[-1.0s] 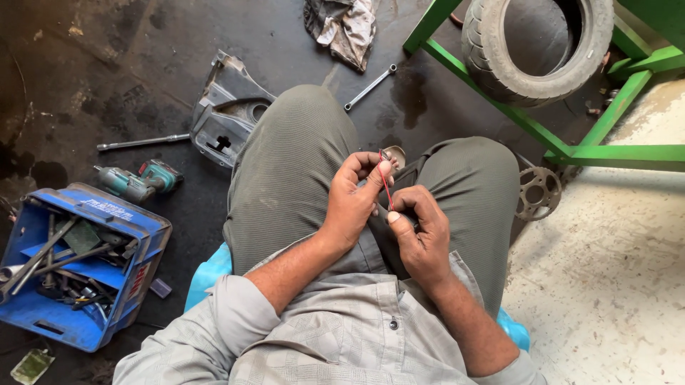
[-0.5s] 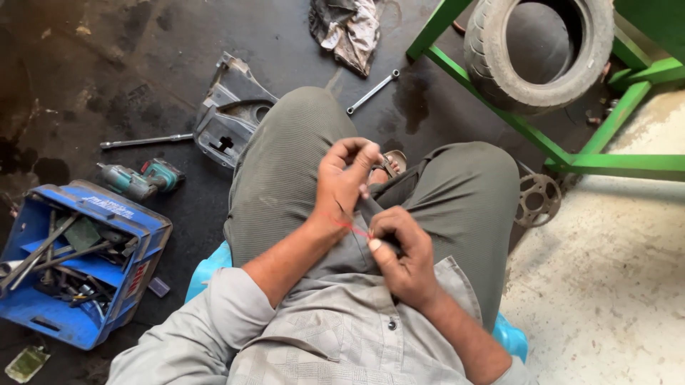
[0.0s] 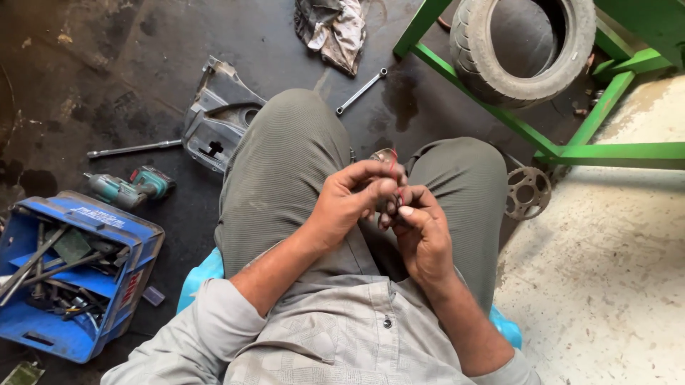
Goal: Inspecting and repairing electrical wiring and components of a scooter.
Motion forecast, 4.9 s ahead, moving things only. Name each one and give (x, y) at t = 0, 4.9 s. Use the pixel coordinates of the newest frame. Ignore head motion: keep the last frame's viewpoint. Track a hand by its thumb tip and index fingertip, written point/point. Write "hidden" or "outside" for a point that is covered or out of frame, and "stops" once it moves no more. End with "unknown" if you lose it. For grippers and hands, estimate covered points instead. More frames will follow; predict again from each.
left hand: (387, 185)/(398, 171) (436, 375)/(437, 376)

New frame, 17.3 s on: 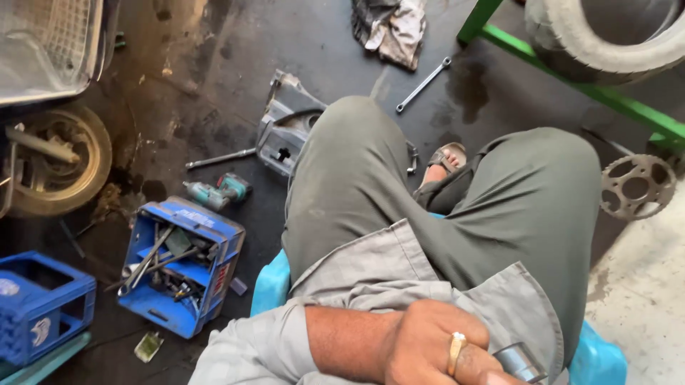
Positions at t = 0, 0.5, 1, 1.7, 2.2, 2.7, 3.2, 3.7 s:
small black buzzer with red and black wires: (520, 364) (530, 367) (517, 302) (500, 225) (490, 255) (495, 246) (507, 252) (520, 252)
left hand: (499, 368)/(488, 376) outside/(483, 376) (523, 319)/(519, 308) (498, 230)/(516, 225) (481, 199)/(495, 198) (478, 206)/(496, 204) (510, 263)/(524, 246) (511, 263)/(528, 239)

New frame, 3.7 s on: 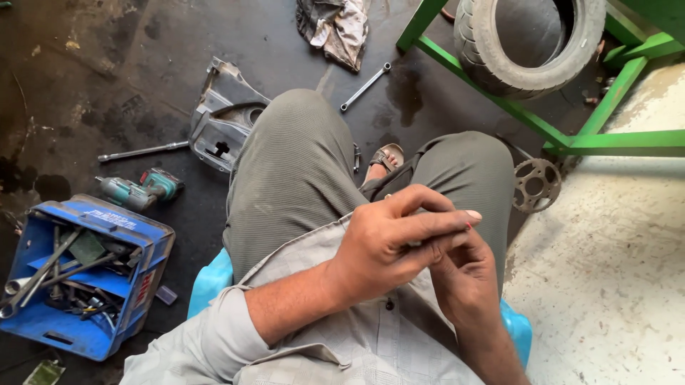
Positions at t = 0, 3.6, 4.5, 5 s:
small black buzzer with red and black wires: (462, 229) (517, 305) (464, 237) (439, 226)
left hand: (455, 238)/(471, 214) (473, 300)/(472, 280) (423, 235)/(419, 216) (423, 247)/(428, 230)
right hand: (439, 253)/(436, 237) (476, 267)/(488, 258) (452, 240)/(461, 237) (431, 244)/(438, 231)

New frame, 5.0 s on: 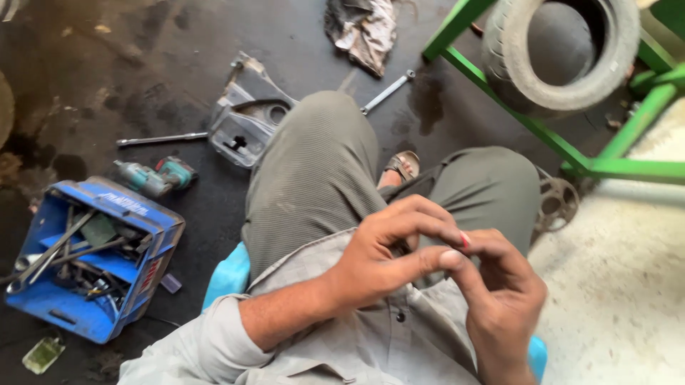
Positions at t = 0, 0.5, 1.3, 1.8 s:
small black buzzer with red and black wires: (463, 241) (500, 290) hidden hidden
left hand: (448, 260)/(454, 244) (495, 302)/(505, 286) outside outside
right hand: (451, 258)/(459, 246) (484, 298)/(495, 287) outside outside

